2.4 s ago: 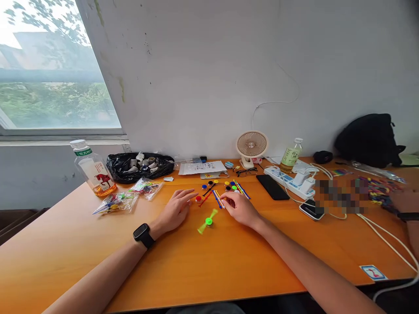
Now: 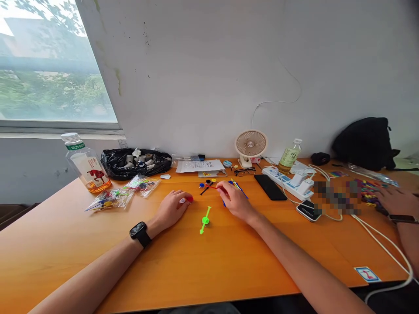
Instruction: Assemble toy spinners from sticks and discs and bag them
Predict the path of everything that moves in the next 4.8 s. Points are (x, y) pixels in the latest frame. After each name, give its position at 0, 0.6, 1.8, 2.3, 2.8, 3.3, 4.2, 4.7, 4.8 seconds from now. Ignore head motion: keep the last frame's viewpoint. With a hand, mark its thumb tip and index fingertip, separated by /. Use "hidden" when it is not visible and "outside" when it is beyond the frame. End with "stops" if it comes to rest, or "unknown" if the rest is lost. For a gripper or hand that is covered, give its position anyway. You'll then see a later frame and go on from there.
green spinner: (206, 221) (206, 221) (207, 212) (201, 222) (241, 221) (239, 220) (244, 212) stops
red stick: (213, 188) (200, 214) (210, 210) (196, 221) (221, 214) (214, 196) (211, 195) (201, 207) (201, 207)
red disc: (189, 199) (189, 199) (190, 200) (191, 200) (198, 205) (199, 204) (202, 212) stops
left hand: (189, 201)/(193, 201) (189, 201)/(193, 201) (191, 204)/(194, 202) (192, 204)/(195, 203) (194, 210)/(202, 200) (196, 211)/(200, 202) (201, 216)/(201, 198) (197, 207)/(200, 207) (197, 208)/(200, 210)
right hand: (218, 190)/(216, 192) (207, 212)/(205, 212) (218, 203)/(216, 205) (206, 215)/(198, 215) (228, 218)/(223, 218) (218, 200)/(215, 196) (212, 199)/(214, 201) (205, 209)/(200, 210) (205, 210)/(200, 211)

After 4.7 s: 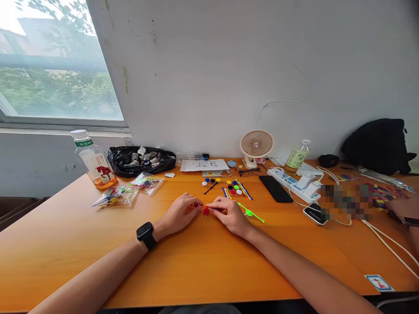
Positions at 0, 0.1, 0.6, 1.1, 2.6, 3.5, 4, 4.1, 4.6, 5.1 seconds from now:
red stick: (205, 207) (205, 207) (206, 209) (208, 212) (222, 225) (209, 206) (206, 207) (206, 207) (204, 211) (203, 210)
red disc: (206, 211) (206, 211) (206, 212) (206, 215) (222, 225) (208, 211) (204, 212) (204, 212) (206, 213) (203, 211)
left hand: (201, 207)/(204, 207) (201, 208)/(204, 209) (204, 213)/(210, 214) (206, 221)/(207, 218) (198, 201)/(205, 193) (206, 213)/(209, 210) (205, 213)/(206, 212) (205, 213)/(205, 212) (204, 214)/(202, 214) (202, 205)/(200, 199)
right hand: (209, 209)/(204, 210) (209, 210)/(204, 211) (209, 211)/(206, 212) (206, 211)/(208, 212) (230, 183)/(226, 192) (209, 213)/(209, 215) (210, 218)/(205, 218) (210, 218)/(205, 218) (210, 220)/(208, 222) (214, 197)/(212, 198)

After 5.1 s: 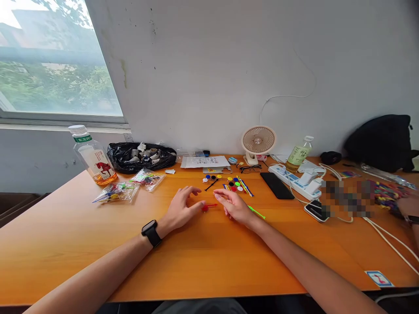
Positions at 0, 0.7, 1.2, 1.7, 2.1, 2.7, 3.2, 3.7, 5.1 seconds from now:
white stick: (229, 192) (229, 192) (229, 196) (229, 187) (229, 179) (224, 195) (225, 189) (227, 190) (221, 187)
left hand: (203, 201)/(201, 195) (186, 192)/(185, 196) (188, 195)/(187, 196) (188, 195)/(187, 196) (188, 196)/(187, 196) (188, 196)/(188, 196) (189, 195)/(188, 196) (192, 190)/(189, 201) (210, 220)/(216, 217)
right hand: (215, 194)/(213, 194) (231, 191)/(228, 193) (230, 193)/(228, 196) (230, 186)/(230, 189) (235, 183)/(226, 181) (229, 195)/(229, 198) (230, 189)/(227, 191) (229, 188)/(224, 192) (221, 188)/(221, 190)

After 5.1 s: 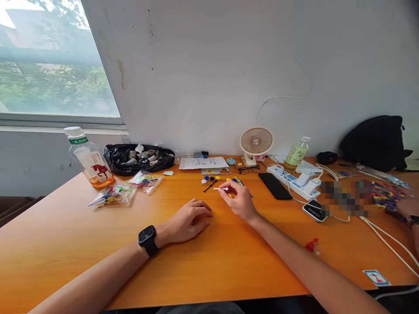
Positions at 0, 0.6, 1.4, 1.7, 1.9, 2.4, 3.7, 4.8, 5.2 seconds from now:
white stick: (221, 189) (212, 183) (205, 193) (207, 188) (204, 187) (202, 196) (205, 218) (214, 215) (210, 215)
white disc: (204, 181) (204, 181) (196, 188) (199, 191) (212, 202) (212, 202) (211, 218) stops
left hand: (209, 222)/(215, 219) (208, 222)/(215, 219) (198, 206)/(198, 189) (199, 208)/(199, 194) (199, 207)/(198, 188) (206, 216)/(203, 190) (214, 221)/(211, 218) (213, 231)/(213, 219) (190, 191)/(190, 186)
right hand: (220, 189)/(220, 192) (216, 186)/(207, 184) (216, 191)/(211, 192) (217, 187)/(212, 185) (216, 188)/(211, 186) (210, 196)/(206, 193) (211, 217)/(213, 209) (218, 203)/(219, 201) (233, 184)/(233, 193)

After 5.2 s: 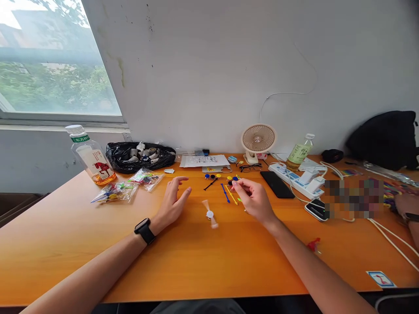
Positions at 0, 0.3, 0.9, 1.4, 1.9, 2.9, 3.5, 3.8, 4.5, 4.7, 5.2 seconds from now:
red stick: (313, 244) (313, 244) (319, 255) (302, 231) (252, 203) hidden hidden hidden (248, 200) stops
red disc: (312, 246) (312, 246) (321, 257) (282, 226) (255, 204) hidden hidden hidden (247, 200) stops
white stick: (209, 214) (209, 214) (209, 214) (209, 214) (209, 214) (209, 214) (209, 214) (209, 214) (222, 218) (234, 216) (245, 209)
white disc: (209, 214) (209, 214) (209, 214) (209, 214) (209, 214) (209, 214) (209, 214) (209, 214) (222, 219) (234, 217) (246, 205)
left hand: (189, 190)/(189, 184) (194, 199)/(193, 202) (196, 201)/(194, 203) (196, 202)/(195, 203) (196, 202)/(195, 203) (196, 202)/(195, 203) (196, 202)/(195, 203) (196, 202)/(195, 203) (223, 227)/(223, 220) (234, 221)/(230, 220) (218, 203)/(212, 199)
right hand: (232, 182)/(232, 191) (275, 200)/(271, 199) (299, 242)/(296, 236) (287, 223)/(303, 233) (256, 202)/(251, 197) (228, 190)/(228, 193) (216, 185)/(212, 184) (212, 187)/(212, 187) (224, 170)/(223, 171) (222, 170)/(221, 172) (222, 172)/(219, 173)

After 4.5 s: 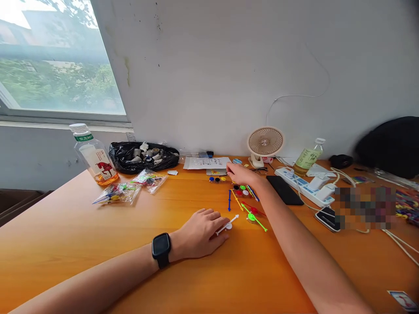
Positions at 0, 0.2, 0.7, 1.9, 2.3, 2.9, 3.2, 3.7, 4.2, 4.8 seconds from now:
white stick: (228, 224) (241, 222) (252, 215) stops
white disc: (228, 226) (241, 224) (253, 212) stops
black stick: hidden hidden hidden (220, 201) (237, 191) (226, 186) (227, 184) (226, 185) (215, 192) (214, 202)
black disc: (217, 180) (217, 180) (217, 180) (210, 210) stops
left hand: (230, 235)/(230, 227) (242, 228)/(237, 227) (224, 209)/(218, 204) (210, 209)/(212, 205) (209, 210)/(213, 206) (209, 210)/(214, 206) (210, 209)/(215, 206) (211, 209)/(214, 205) (211, 209)/(211, 207) (212, 210)/(211, 208)
right hand: (230, 173)/(228, 174) (228, 173)/(226, 175) (227, 175)/(224, 176) (220, 208)/(213, 213) (236, 201)/(228, 205) (231, 197)/(225, 199) (232, 193)/(228, 194) (232, 190)/(228, 190) (224, 195)/(221, 193) (215, 203)/(213, 202)

